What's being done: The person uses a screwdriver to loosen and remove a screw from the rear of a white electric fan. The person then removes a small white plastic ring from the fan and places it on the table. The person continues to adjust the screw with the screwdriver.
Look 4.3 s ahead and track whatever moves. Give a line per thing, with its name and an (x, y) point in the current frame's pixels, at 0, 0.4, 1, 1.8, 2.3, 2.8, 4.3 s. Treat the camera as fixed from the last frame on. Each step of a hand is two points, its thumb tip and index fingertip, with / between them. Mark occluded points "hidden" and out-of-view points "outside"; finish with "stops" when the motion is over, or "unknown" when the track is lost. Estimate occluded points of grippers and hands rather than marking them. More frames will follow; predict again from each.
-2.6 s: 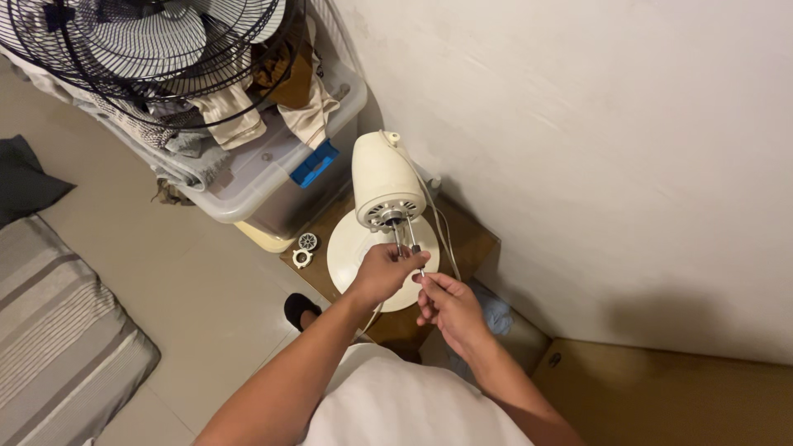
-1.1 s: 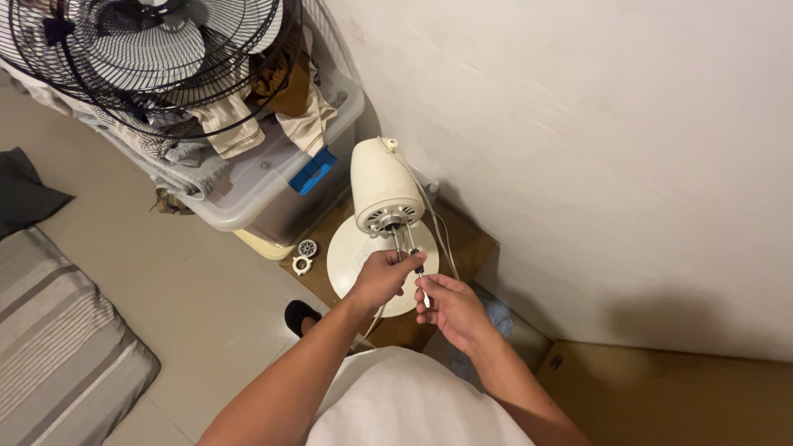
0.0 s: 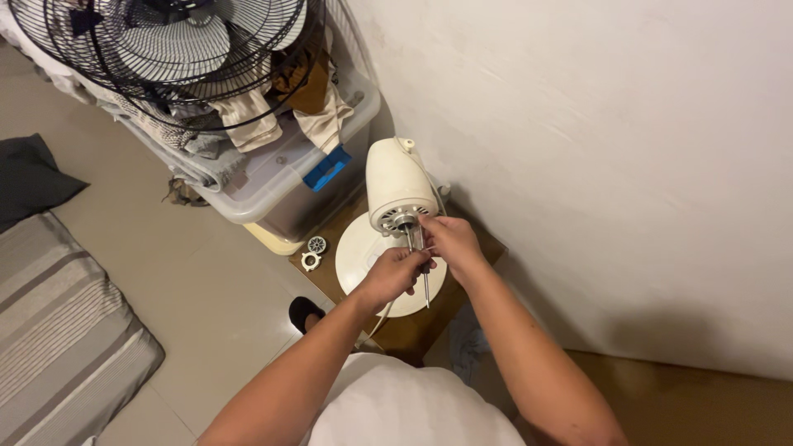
screwdriver with black grip: (425, 265) (425, 267) (401, 299) (299, 286) (291, 290) (295, 289) (403, 262)
small metal screw: (420, 222) (417, 222) hidden hidden hidden (325, 249) hidden
left hand: (425, 253)/(432, 270) (426, 254)/(435, 269) (404, 289)/(406, 305) (298, 277)/(305, 290) (289, 283)/(296, 295) (295, 283)/(301, 293) (399, 252)/(400, 269)
right hand: (422, 216)/(420, 230) (420, 219)/(418, 230) (446, 236)/(442, 247) (348, 256)/(348, 261) (330, 249)/(334, 247) (332, 254)/(338, 249) (407, 272)/(399, 287)

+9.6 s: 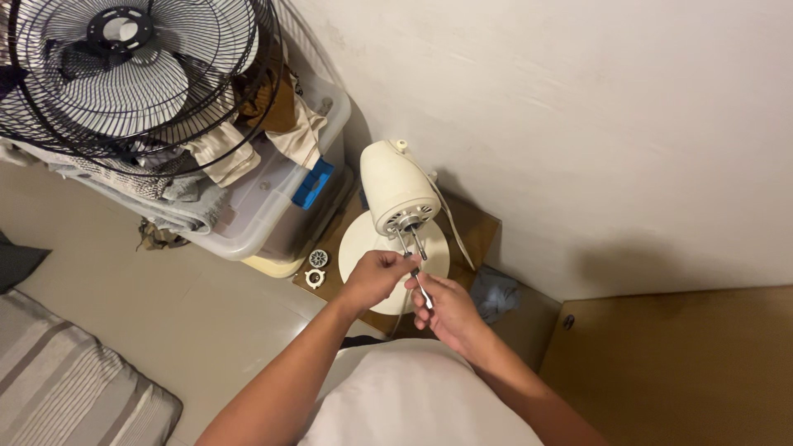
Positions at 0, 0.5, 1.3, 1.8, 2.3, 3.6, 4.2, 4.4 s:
left hand: (415, 259)/(406, 281) (413, 258)/(415, 276) (414, 258)/(410, 273) (409, 256)/(417, 266) (409, 256)/(409, 271) stops

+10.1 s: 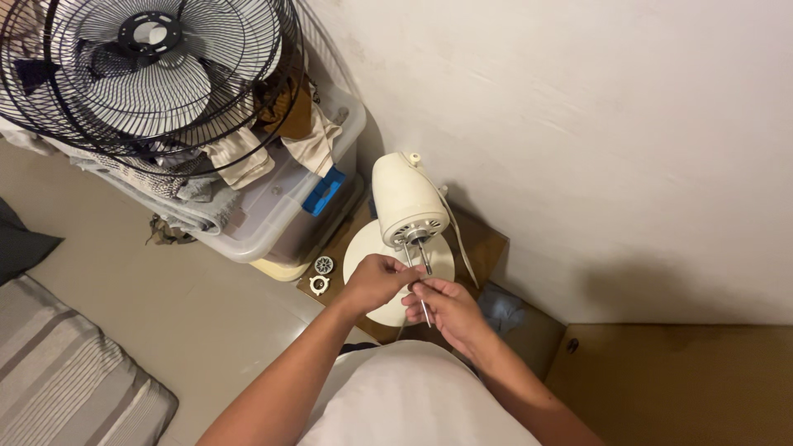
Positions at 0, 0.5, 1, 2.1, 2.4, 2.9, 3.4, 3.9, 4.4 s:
left hand: (417, 272)/(407, 287) (415, 274)/(406, 286) (411, 267)/(405, 278) (410, 251)/(404, 268) (405, 253)/(410, 260) (408, 249)/(410, 262) (406, 247)/(412, 258) (408, 250)/(411, 265) (407, 250)/(409, 263)

